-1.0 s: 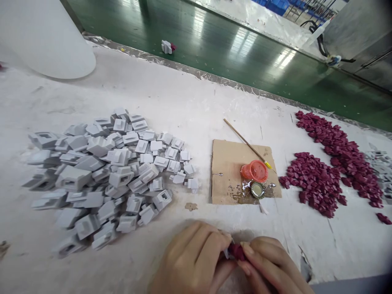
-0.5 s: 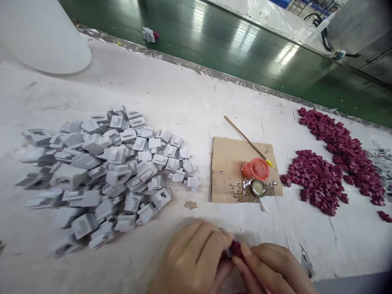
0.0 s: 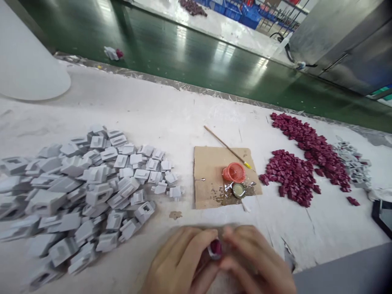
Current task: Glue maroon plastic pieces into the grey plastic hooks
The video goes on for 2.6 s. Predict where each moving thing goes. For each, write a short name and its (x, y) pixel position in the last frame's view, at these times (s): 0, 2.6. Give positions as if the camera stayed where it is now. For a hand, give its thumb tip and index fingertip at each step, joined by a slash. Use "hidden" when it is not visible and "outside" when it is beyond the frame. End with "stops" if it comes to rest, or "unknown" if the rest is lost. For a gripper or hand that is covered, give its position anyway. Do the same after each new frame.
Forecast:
grey plastic hook: (212, 250) (179, 67)
maroon plastic piece: (216, 246) (185, 70)
right hand: (234, 247)/(231, 229) (262, 206)/(257, 198)

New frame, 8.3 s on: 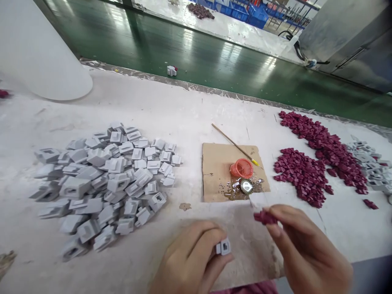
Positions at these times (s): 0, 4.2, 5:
grey plastic hook: (224, 247) (183, 60) (183, 60)
maroon plastic piece: (265, 217) (188, 60) (188, 60)
grey plastic hook: (168, 180) hidden (222, 240)
maroon plastic piece: hidden (249, 186) (239, 238)
right hand: (269, 221)/(269, 215) (263, 191)/(251, 186) (251, 240)/(246, 238)

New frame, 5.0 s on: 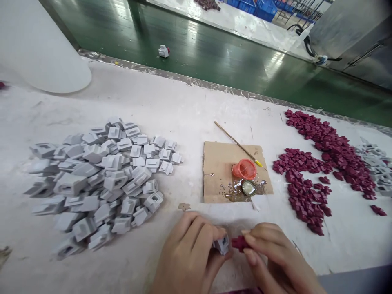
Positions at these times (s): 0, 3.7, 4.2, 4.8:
grey plastic hook: (222, 243) (175, 50) stops
maroon plastic piece: (239, 243) (181, 50) stops
grey plastic hook: (176, 158) hidden hidden (222, 245)
maroon plastic piece: hidden (284, 208) (254, 188) (253, 188)
right hand: (252, 244)/(247, 243) (287, 210)/(286, 204) (265, 192)/(254, 187) (263, 193)/(254, 189)

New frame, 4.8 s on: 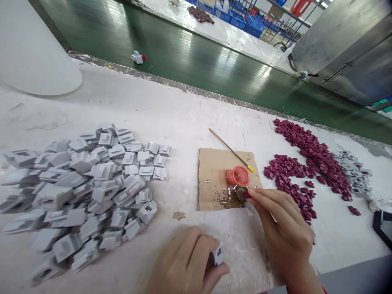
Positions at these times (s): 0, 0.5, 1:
maroon plastic piece: (246, 194) (252, 210) (223, 252)
left hand: (228, 262)/(215, 254) (227, 260)/(213, 253) (219, 254)/(213, 256)
right hand: (255, 199)/(248, 195) (257, 218)/(257, 214) (229, 255)/(229, 258)

